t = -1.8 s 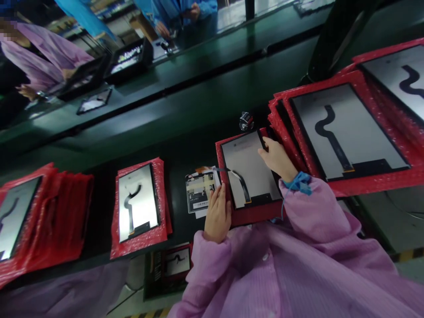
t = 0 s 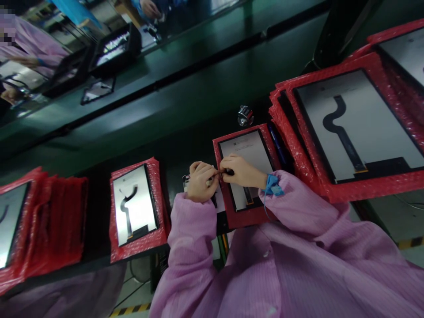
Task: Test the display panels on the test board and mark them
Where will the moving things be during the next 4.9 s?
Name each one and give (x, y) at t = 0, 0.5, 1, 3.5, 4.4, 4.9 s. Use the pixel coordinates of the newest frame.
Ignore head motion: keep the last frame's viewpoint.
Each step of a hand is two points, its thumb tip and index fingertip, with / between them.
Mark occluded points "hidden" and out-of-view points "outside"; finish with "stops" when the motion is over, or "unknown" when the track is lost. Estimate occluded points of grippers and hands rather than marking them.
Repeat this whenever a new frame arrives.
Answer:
display panel with black flex cable: (355, 125) (355, 125) (355, 125) (355, 125) (340, 166) (245, 181)
red bubble-wrap sleeve: (355, 132) (355, 132) (355, 132) (355, 132) (343, 176) (246, 188)
left hand: (217, 173)/(218, 178) (216, 174)/(217, 179) (216, 173)/(217, 178) (118, 224)/(107, 218) (322, 182)/(309, 177) (238, 201)/(232, 192)
right hand: (223, 176)/(225, 177) (221, 174)/(222, 176) (220, 174)/(223, 176) (235, 158)/(228, 154) (314, 232)/(300, 233) (271, 218)/(274, 190)

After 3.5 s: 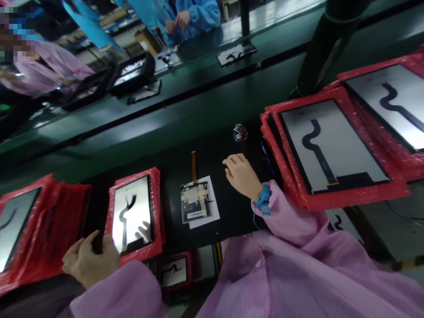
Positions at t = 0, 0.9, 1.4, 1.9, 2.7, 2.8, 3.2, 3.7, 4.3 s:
display panel with black flex cable: (329, 145) (317, 179) (238, 191) (241, 187) (239, 182) stops
red bubble-wrap sleeve: (331, 151) (320, 188) (238, 198) (241, 194) (239, 187) stops
orange ribbon cable: (194, 166) (194, 166) (194, 166) (194, 166) (192, 165) (192, 164) (207, 177) (214, 184) (214, 185)
left hand: (116, 230)/(107, 224) (297, 192)/(290, 188) (229, 210)/(225, 201) (210, 189)/(208, 184) (189, 161)/(189, 157) (191, 161)/(187, 154) (207, 173)/(208, 173) (214, 184)/(215, 186) (214, 184)/(215, 188)
right hand: (228, 170)/(222, 166) (291, 237)/(279, 238) (260, 227)/(262, 199) (255, 215)/(251, 192) (232, 196)/(223, 174) (228, 192)/(222, 163) (224, 172)/(222, 187) (222, 184)/(223, 191) (222, 185)/(223, 190)

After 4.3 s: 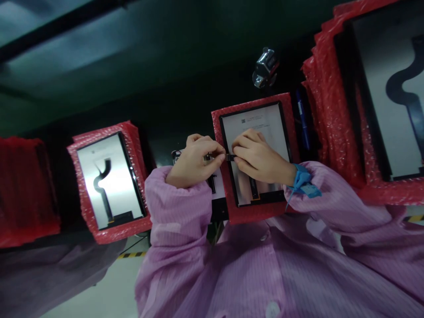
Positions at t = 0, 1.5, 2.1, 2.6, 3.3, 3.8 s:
orange ribbon cable: (222, 156) (223, 157) (223, 157) (222, 159) (201, 154) (201, 154)
left hand: (223, 155)/(222, 160) (224, 156)/(223, 160) (224, 157)/(223, 161) (227, 159)/(224, 161) (183, 175)/(187, 170) (215, 190)/(210, 177)
right hand: (234, 158)/(234, 163) (232, 157)/(231, 163) (232, 158)/(231, 163) (233, 160)/(229, 163) (256, 164)/(250, 145) (287, 196)/(290, 172)

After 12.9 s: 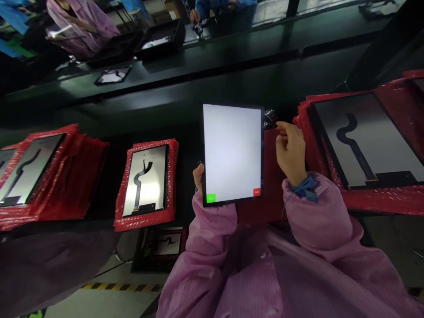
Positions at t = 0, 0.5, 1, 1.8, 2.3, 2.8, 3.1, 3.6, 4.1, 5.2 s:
display panel with black flex cable: (233, 154) (247, 164) (247, 164) (277, 165) (264, 168) stops
orange ribbon cable: hidden (220, 146) (220, 146) (220, 146) (220, 146) (229, 164) stops
right hand: (278, 138)/(272, 125) (240, 120)/(244, 101) (241, 120)/(244, 103) (288, 150)/(285, 131) (276, 154)/(273, 146) (238, 166)/(236, 168) stops

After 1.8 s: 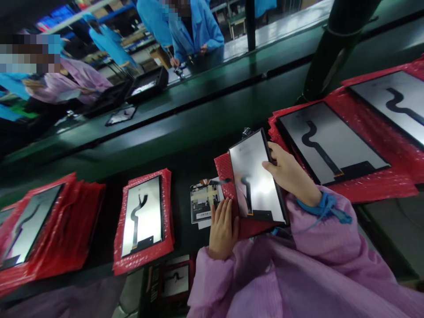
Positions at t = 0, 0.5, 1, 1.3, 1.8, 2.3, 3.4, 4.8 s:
display panel with black flex cable: (257, 177) (250, 180) stops
orange ribbon cable: (207, 181) (207, 181) (218, 182) (219, 183) (220, 183) (220, 182) (219, 182) (204, 168)
left hand: (235, 216)/(233, 199) (211, 196)/(216, 192) (219, 181)/(219, 189) (220, 182)/(222, 188) (221, 180)/(222, 187) (221, 181)/(223, 187) (220, 180)/(219, 187) (242, 202)/(222, 183)
right hand: (264, 161)/(259, 145) (259, 165)/(255, 158) (226, 182)/(225, 185) (226, 183)/(226, 186) (227, 182)/(227, 185) (226, 182)/(227, 184) (226, 182)/(228, 185) (238, 148)/(236, 147)

